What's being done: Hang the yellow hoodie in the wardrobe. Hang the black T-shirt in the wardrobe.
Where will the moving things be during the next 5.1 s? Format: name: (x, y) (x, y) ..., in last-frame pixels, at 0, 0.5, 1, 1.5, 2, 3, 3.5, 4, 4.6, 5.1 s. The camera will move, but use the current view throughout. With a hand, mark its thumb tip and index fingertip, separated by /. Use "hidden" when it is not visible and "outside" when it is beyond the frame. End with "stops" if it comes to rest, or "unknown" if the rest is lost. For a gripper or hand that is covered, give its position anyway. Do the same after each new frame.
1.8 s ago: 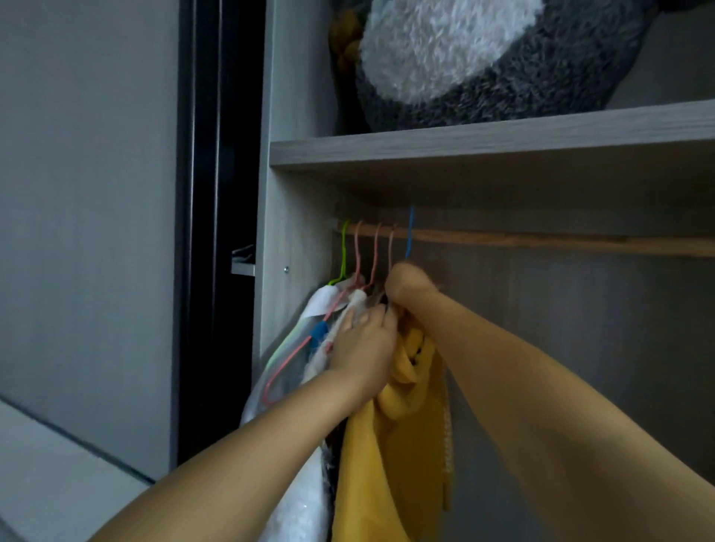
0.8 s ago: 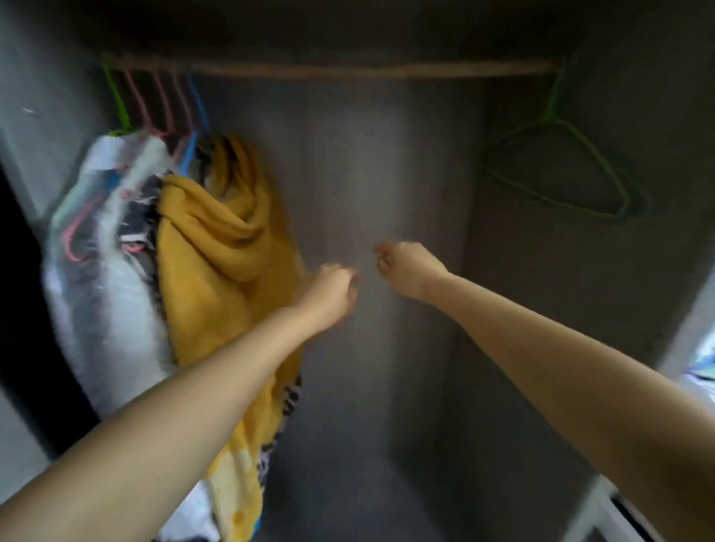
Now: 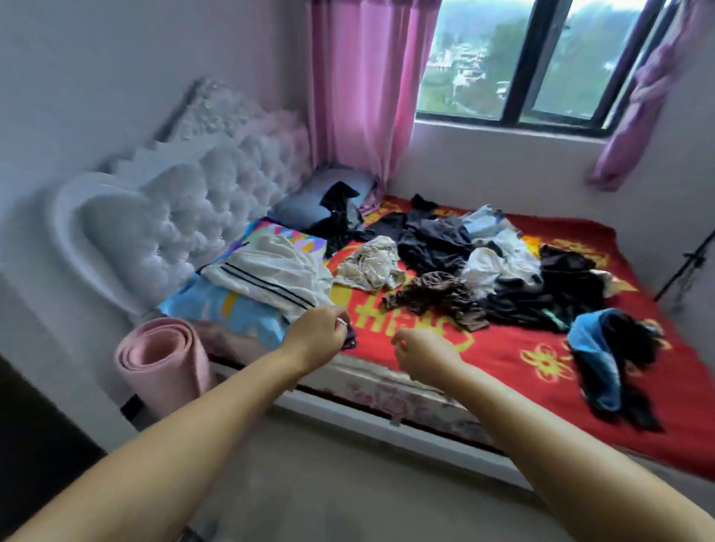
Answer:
black T-shirt with blue sleeves: (609, 358) (609, 358) (609, 358) (609, 358) (613, 355) (540, 256) (474, 223) (434, 218) (378, 338) outside
left hand: (340, 320)/(349, 321) (468, 304)/(473, 308) (507, 281)/(512, 287) (583, 306)/(588, 314) (608, 337)/(584, 324) (513, 231)/(517, 230) (407, 183)/(416, 189) (386, 289)/(400, 282) (350, 206)/(338, 223) outside
right hand: (399, 340)/(394, 344) (519, 328)/(510, 333) (558, 313)/(550, 321) (632, 331)/(621, 334) (611, 337)/(605, 346) (552, 252)/(553, 254) (490, 152)/(488, 147) (459, 116)/(452, 109) (334, 243)/(321, 244) outside

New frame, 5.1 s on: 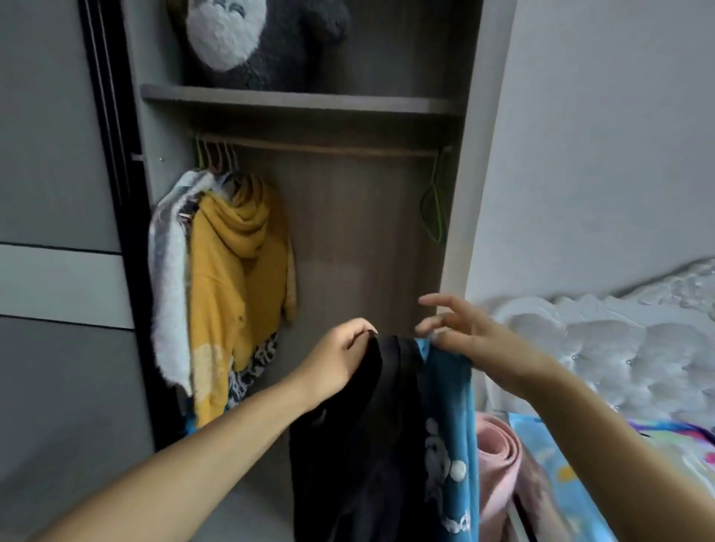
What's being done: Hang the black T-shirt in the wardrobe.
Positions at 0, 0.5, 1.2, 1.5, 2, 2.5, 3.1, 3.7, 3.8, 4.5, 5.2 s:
black T-shirt with blue sleeves: (385, 447) (347, 370) (333, 289) (325, 270) (313, 266) (301, 304) (291, 293) (309, 297) (308, 299) (252, 230) (240, 244)
lime green hanger: (432, 207) (432, 207) (432, 207) (428, 211) (439, 202) (373, 241) (318, 257) (342, 260) (339, 261) (261, 171) (243, 178)
left hand: (372, 332)/(381, 349) (322, 337)/(326, 337) (325, 246)/(328, 249) (346, 250)/(346, 248) (329, 248)/(327, 246) (320, 257)/(319, 261) (281, 222)/(281, 227) (303, 246)/(304, 249) (306, 248)/(308, 251) (243, 183)/(248, 175) (239, 201)/(239, 178)
right hand: (422, 332)/(413, 305) (400, 284)/(389, 293) (388, 260)/(390, 271) (424, 187)/(426, 189) (432, 188)/(431, 188) (370, 215)/(360, 219) (320, 244)/(312, 266) (320, 242)/(322, 254) (315, 242)/(315, 249) (243, 163)/(245, 164) (245, 185)/(254, 174)

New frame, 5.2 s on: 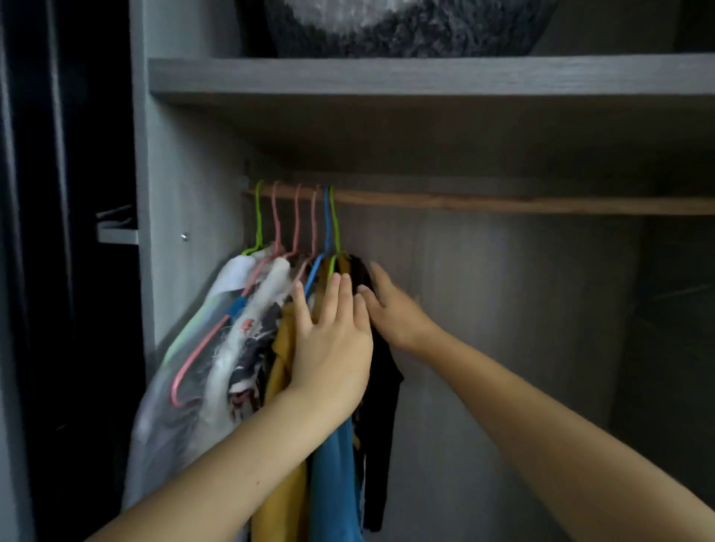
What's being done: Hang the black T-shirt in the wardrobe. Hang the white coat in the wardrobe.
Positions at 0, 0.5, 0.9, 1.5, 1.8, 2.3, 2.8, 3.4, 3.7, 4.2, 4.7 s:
left hand: (359, 328)/(359, 275) outside unknown
right hand: (359, 284)/(370, 259) outside unknown

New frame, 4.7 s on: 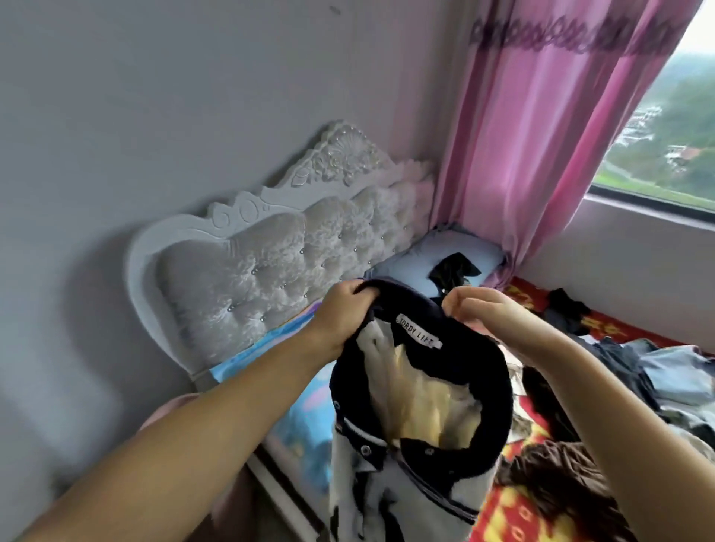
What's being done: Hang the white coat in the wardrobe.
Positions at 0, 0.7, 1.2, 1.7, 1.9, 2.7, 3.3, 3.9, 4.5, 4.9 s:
white coat with navy collar and stripes: (413, 436) outside hidden hidden hidden hidden hidden hidden hidden hidden
right hand: (442, 311)/(445, 323) (163, 492)/outside unknown

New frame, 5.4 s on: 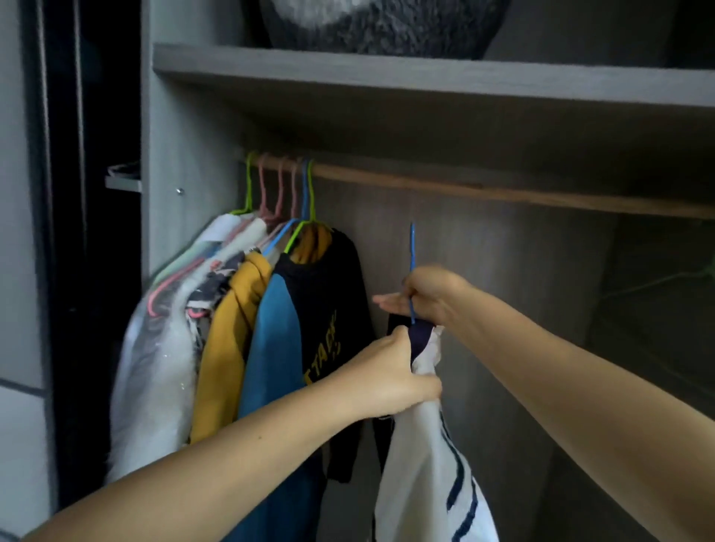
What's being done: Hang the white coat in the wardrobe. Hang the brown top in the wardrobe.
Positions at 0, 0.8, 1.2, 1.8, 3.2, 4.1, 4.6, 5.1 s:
white coat with navy collar and stripes: (430, 458) (318, 337) (314, 402) outside stops
blue hanger: (412, 307) (314, 221) (309, 229) stops
left hand: (444, 380)/(428, 359) (286, 269)/(291, 238) (345, 338)/(358, 318) outside unknown
right hand: (407, 297)/(402, 280) (298, 234)/(306, 231) (401, 334)/(402, 316) outside unknown

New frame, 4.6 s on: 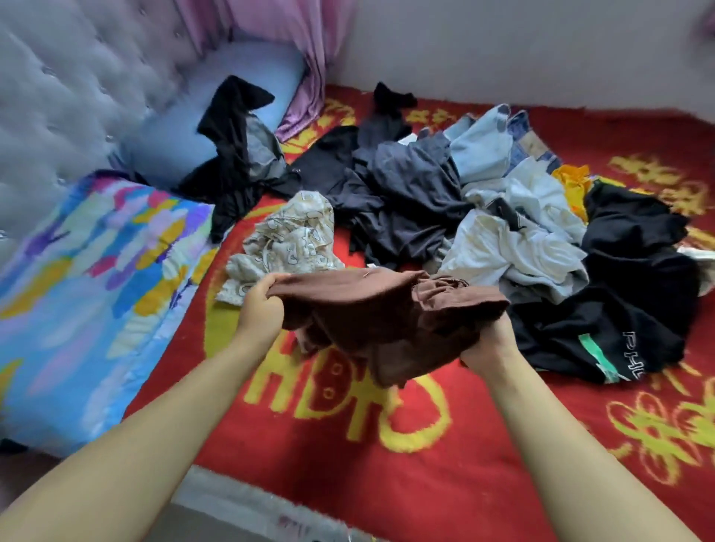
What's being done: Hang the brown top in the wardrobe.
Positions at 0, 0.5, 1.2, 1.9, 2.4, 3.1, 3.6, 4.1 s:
brown top: (380, 313) outside hidden hidden hidden hidden hidden hidden
right hand: (464, 292)/(439, 293) (171, 387)/(26, 537) unknown

